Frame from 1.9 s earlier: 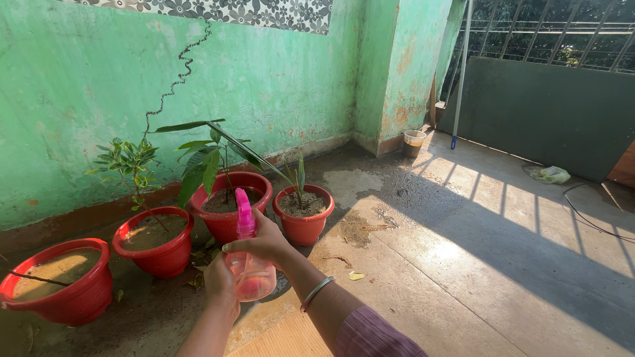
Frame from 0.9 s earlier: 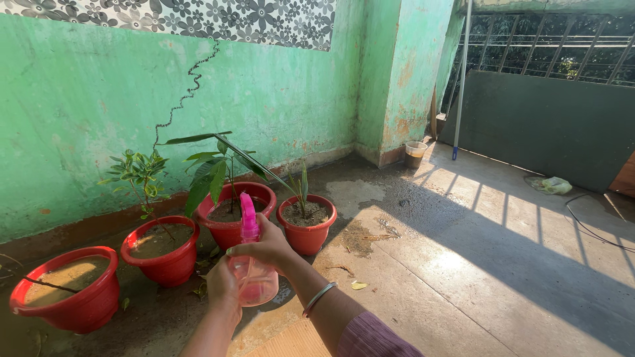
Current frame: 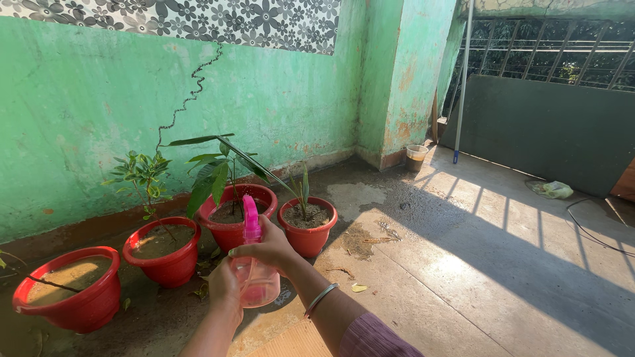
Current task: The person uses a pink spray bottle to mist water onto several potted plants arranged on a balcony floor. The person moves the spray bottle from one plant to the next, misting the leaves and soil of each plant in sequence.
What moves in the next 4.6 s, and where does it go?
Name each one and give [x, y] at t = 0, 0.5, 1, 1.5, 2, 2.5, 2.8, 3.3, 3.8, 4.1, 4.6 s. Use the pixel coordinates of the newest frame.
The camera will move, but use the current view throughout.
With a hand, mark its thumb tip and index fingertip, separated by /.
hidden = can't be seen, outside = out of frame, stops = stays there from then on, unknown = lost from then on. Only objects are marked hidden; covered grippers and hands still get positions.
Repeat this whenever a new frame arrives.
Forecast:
pink spray bottle: [254, 262] [242, 245] [239, 230] [242, 234] [240, 238] [237, 232] [241, 220] stops
left hand: [230, 254]/[246, 253] [217, 235]/[230, 239] [211, 220]/[225, 229] [213, 227]/[223, 233] [212, 231]/[222, 236] [209, 223]/[221, 230] [215, 213]/[230, 220] stops
right hand: [235, 256]/[244, 221] [220, 233]/[230, 205] [219, 213]/[225, 193] [223, 221]/[230, 198] [221, 226]/[227, 203] [218, 219]/[223, 202] [221, 207]/[226, 191] stops

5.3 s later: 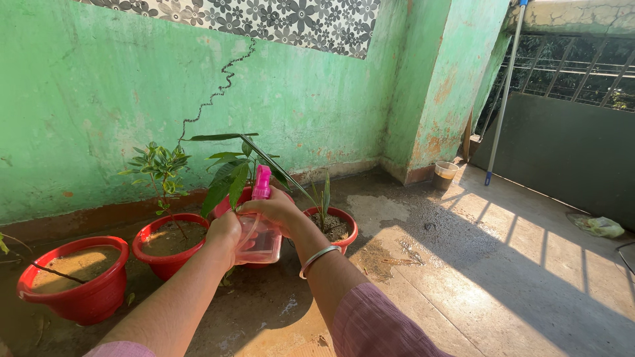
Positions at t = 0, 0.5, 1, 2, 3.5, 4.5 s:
left hand: [237, 216]/[251, 223] [237, 215]/[254, 221] [238, 212]/[251, 219] [232, 211]/[249, 219] [232, 217]/[245, 222] [231, 208]/[246, 211]
right hand: [241, 210]/[245, 198] [242, 210]/[246, 199] [240, 209]/[243, 197] [242, 207]/[248, 193] [240, 209]/[244, 196] [235, 202]/[244, 180]

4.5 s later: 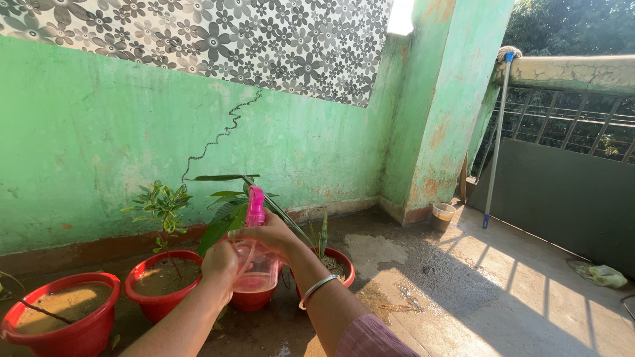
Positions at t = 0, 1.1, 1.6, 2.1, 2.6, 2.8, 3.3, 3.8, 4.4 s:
pink spray bottle: [255, 248] [257, 263] [259, 265] stops
left hand: [230, 243]/[244, 245] [229, 260]/[242, 264] [233, 259]/[246, 262] [231, 259]/[240, 262] stops
right hand: [234, 236]/[245, 214] [239, 252]/[245, 222] [241, 253]/[249, 227] stops

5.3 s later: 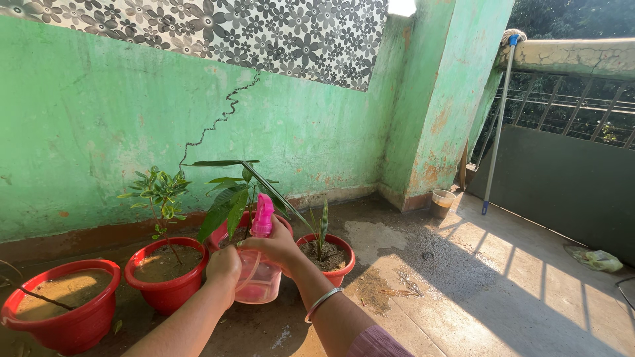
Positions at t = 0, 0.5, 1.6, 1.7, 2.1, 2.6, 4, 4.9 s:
pink spray bottle: [259, 259] [259, 258] [262, 258] [261, 258] [256, 259] [237, 260] [154, 284] [172, 285]
left hand: [230, 251]/[235, 255] [230, 249]/[239, 255] [232, 249]/[238, 254] [233, 249]/[241, 253] [228, 253]/[233, 255] [206, 254]/[215, 258] [119, 285]/[144, 282] [137, 284]/[157, 282]
right hand: [242, 246]/[249, 220] [240, 245]/[248, 222] [245, 245]/[252, 219] [244, 246]/[253, 221] [238, 248]/[246, 227] [216, 250]/[227, 219] [122, 277]/[139, 240] [144, 274]/[157, 244]

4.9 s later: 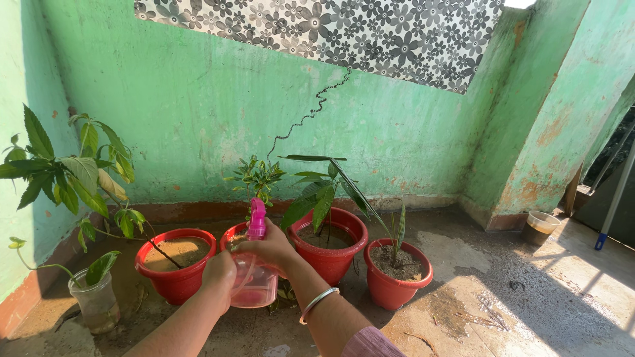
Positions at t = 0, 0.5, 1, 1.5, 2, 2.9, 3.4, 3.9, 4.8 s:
left hand: [228, 256]/[243, 258] [236, 258]/[250, 261] [236, 257]/[249, 260] [236, 257]/[250, 260] [236, 260]/[247, 260] [235, 257]/[246, 260] [235, 255]/[248, 256] [232, 253]/[246, 256] [262, 237]/[258, 254]

